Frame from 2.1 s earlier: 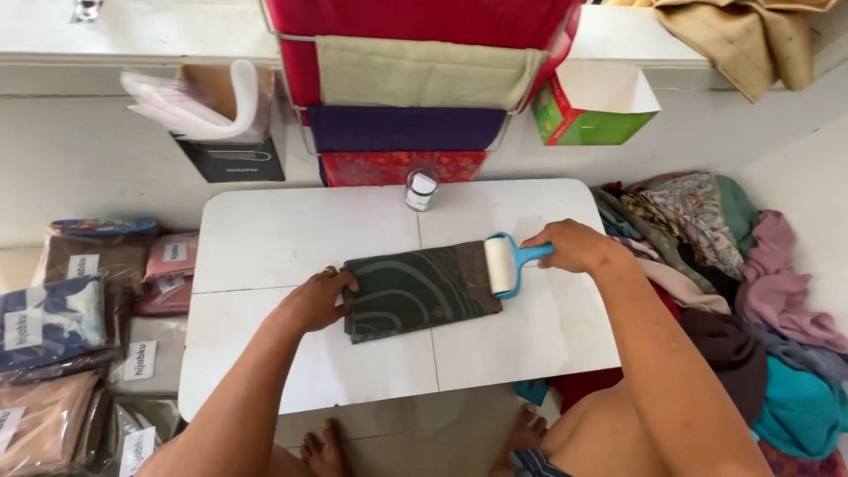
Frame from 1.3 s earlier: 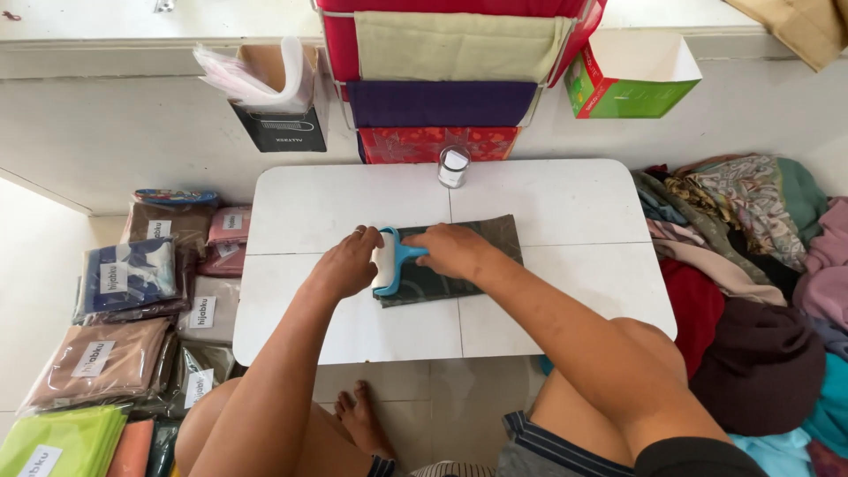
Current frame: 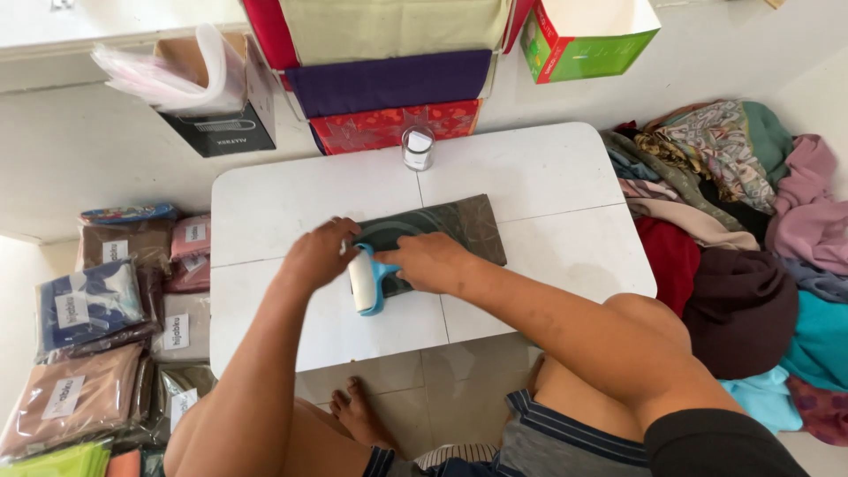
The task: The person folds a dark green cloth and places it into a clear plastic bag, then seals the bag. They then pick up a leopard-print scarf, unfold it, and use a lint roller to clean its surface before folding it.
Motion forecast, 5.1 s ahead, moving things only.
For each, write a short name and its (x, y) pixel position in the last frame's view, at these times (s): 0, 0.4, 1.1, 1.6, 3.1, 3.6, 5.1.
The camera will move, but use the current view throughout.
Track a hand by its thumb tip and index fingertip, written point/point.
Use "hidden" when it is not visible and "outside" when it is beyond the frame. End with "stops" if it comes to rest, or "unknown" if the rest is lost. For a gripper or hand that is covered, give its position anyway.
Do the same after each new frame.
blue-handled lint roller: (375, 276) (501, 235) outside (609, 36) stops
dark green patterned cloth: (431, 238) (424, 237) (432, 243) (432, 243) (434, 265) (418, 266) (429, 266)
left hand: (353, 253)/(355, 232) (374, 284)/(377, 246) (381, 267)/(384, 234) unknown
right hand: (402, 271)/(378, 257) (538, 236)/(508, 220) (668, 47)/outside (545, 48)/outside (491, 231)/(495, 217) (427, 260)/(428, 241) (251, 81)/(242, 53)

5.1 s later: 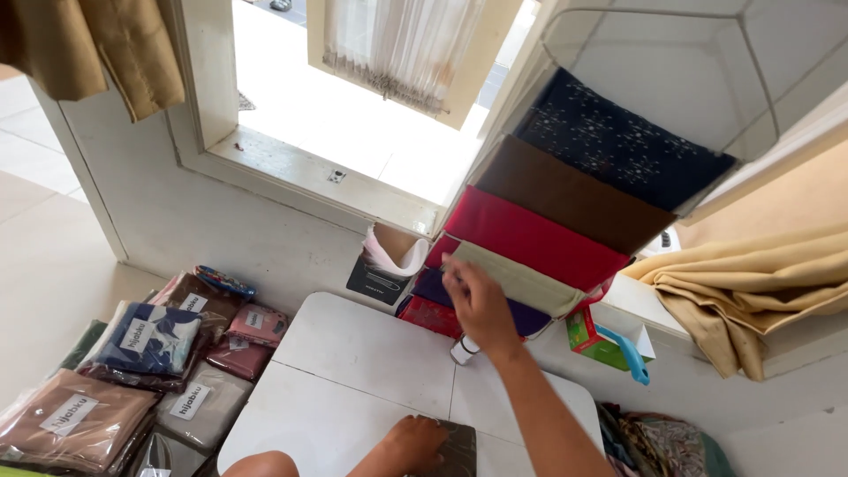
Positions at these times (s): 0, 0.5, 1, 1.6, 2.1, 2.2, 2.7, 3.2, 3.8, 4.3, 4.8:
dark green patterned cloth: (450, 450) (450, 450) (450, 450) (450, 450) (450, 450) (450, 450) (450, 450) (450, 450) (450, 450) (449, 467) (551, 466)
clear plastic bag: hidden hidden (393, 241) (500, 382) (536, 412) (546, 419) (548, 438) (557, 380) (491, 387) (426, 393) (485, 423)
left hand: (433, 458)/(435, 446) (454, 454)/(455, 441) (447, 452)/(453, 430) (464, 369)/(465, 346) (466, 407)/(469, 402) (467, 418)/(471, 412) (471, 413)/(472, 408) (464, 398)/(466, 408) (441, 400)/(440, 397) (411, 432)/(412, 417) (444, 436)/(447, 406)
right hand: (445, 282)/(444, 264) (420, 250)/(417, 247) (450, 230)/(451, 222) (524, 382)/(516, 376) (503, 436)/(507, 383) (507, 431)/(504, 396) (513, 417)/(504, 405) (529, 399)/(497, 396) (481, 410)/(459, 421) (462, 460)/(476, 455) (550, 451)/(567, 448)

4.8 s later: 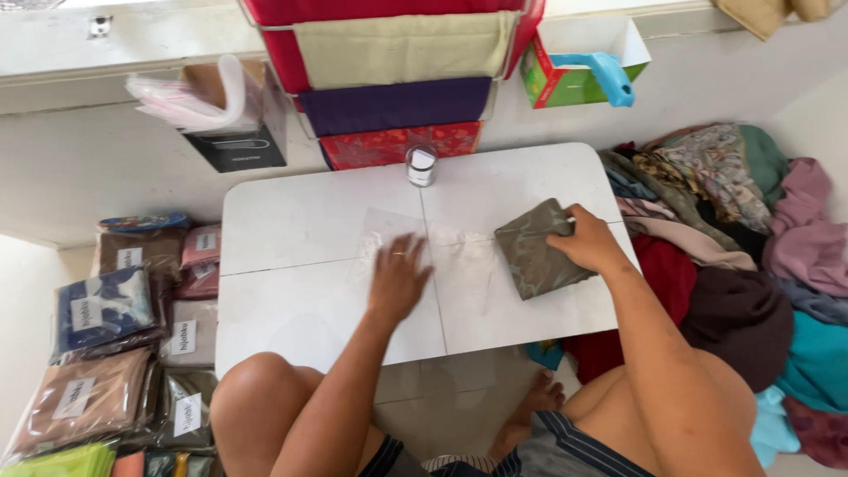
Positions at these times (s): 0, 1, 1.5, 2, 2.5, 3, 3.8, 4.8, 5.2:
dark green patterned cloth: (545, 249) (457, 253) (473, 293) (460, 274) (461, 285) (452, 296) (450, 282) (488, 281) (488, 285)
clear plastic bag: (427, 258) (393, 253) (393, 253) (393, 253) (393, 253) (393, 253) (393, 253) (402, 264) (402, 273)
left hand: (429, 272)/(421, 243) (437, 268)/(431, 244) (454, 295)/(455, 267) (433, 270)/(430, 256) (433, 290)/(439, 263) (436, 289)/(449, 271) (455, 292)/(445, 253) (428, 283)/(429, 272) (426, 279)/(424, 278)
right hand: (540, 236)/(564, 221) (495, 256)/(490, 224) (516, 222)/(466, 233) (480, 269)/(475, 241) (490, 284)/(474, 256) (464, 348)/(457, 254) (468, 314)/(452, 277) (487, 287)/(493, 267) (487, 288)/(495, 268)

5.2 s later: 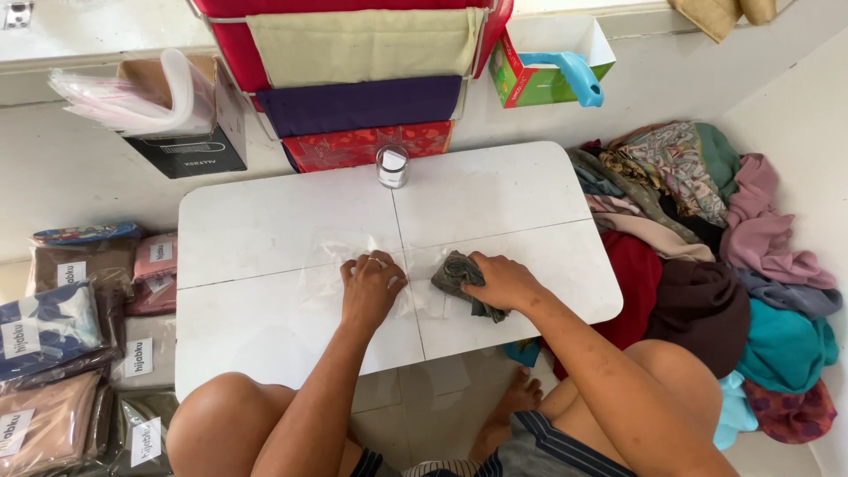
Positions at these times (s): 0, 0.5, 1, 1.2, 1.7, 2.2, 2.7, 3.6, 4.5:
dark green patterned cloth: (466, 284) (464, 283) (451, 278) (454, 262) (449, 264) (453, 271) (456, 287) (427, 281) (420, 281)
clear plastic bag: (378, 276) (397, 269) (429, 267) (417, 256) (398, 252) (408, 241) (404, 263) (396, 275) (383, 279)
left hand: (403, 281)/(400, 279) (406, 268)/(406, 267) (419, 269)/(420, 265) (408, 260)/(369, 242) (377, 276)/(353, 286) (403, 269)/(415, 252) (380, 260)/(425, 256) (393, 262)/(423, 259) (370, 254)/(404, 250)
right hand: (465, 287)/(473, 266) (459, 287)/(473, 276) (459, 290)/(458, 245) (454, 277)/(458, 243) (442, 278)/(456, 241) (446, 286)/(464, 250) (456, 300)/(465, 267) (419, 299)/(442, 245) (433, 370)/(408, 277)

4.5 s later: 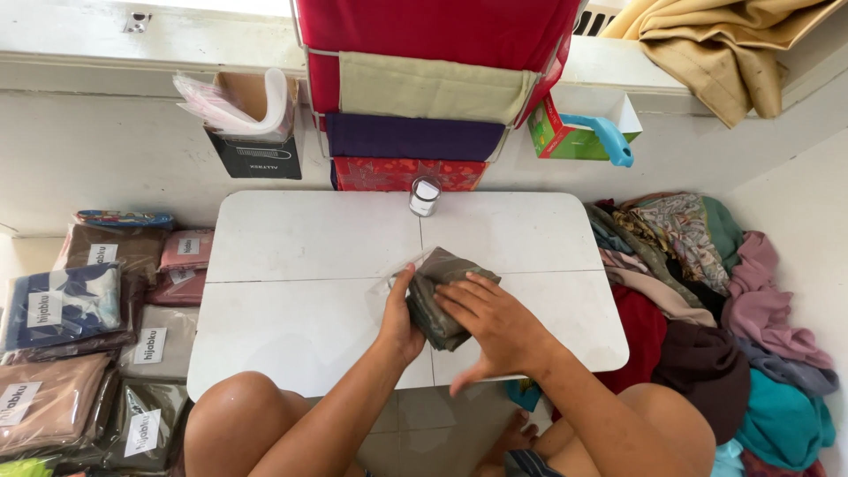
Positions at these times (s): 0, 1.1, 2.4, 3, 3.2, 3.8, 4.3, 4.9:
dark green patterned cloth: (445, 299) (431, 314) (420, 298) (413, 284) (414, 285) (405, 276) (409, 270) (466, 292)
clear plastic bag: (427, 288) (409, 288) (403, 253) (390, 245) (395, 246) (384, 237) (391, 241) (463, 293)
left hand: (403, 268)/(429, 270) (386, 270)/(403, 273) (366, 275)/(427, 264) (367, 269)/(405, 251) (373, 273)/(414, 261) (369, 276)/(404, 253) (370, 271)/(421, 256) (410, 288)/(392, 249)
right hand: (450, 384)/(437, 294) (429, 354)/(414, 293) (415, 350)/(420, 282) (426, 330)/(422, 287) (428, 323)/(414, 288) (436, 311)/(419, 277) (427, 305)/(417, 278) (493, 310)/(484, 289)

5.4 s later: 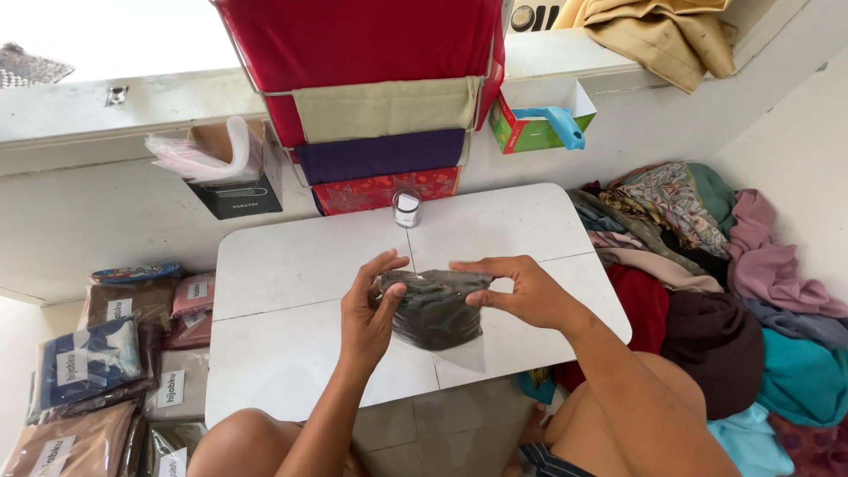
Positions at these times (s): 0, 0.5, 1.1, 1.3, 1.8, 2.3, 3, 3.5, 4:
dark green patterned cloth: (435, 309) (433, 315) (446, 320) (438, 303) (438, 321) (407, 324) (419, 269) (432, 300) (429, 293)
clear plastic bag: (436, 311) (434, 317) (446, 317) (440, 303) (441, 312) (408, 275) (410, 228) (431, 257) (435, 259)
left hand: (405, 283)/(400, 257) (415, 300)/(412, 294) (417, 297)/(401, 301) (408, 297)/(387, 305) (409, 298)/(392, 309) (312, 315)/(307, 198) (417, 306)/(378, 257) (418, 302)/(406, 284) (410, 282)/(410, 274)
right hand: (465, 304)/(452, 279) (472, 294)/(467, 285) (472, 279)/(473, 278) (483, 283)/(484, 283) (496, 296)/(492, 269) (428, 331)/(418, 308) (440, 311)/(446, 262) (444, 303)/(442, 273) (446, 274)/(444, 269)

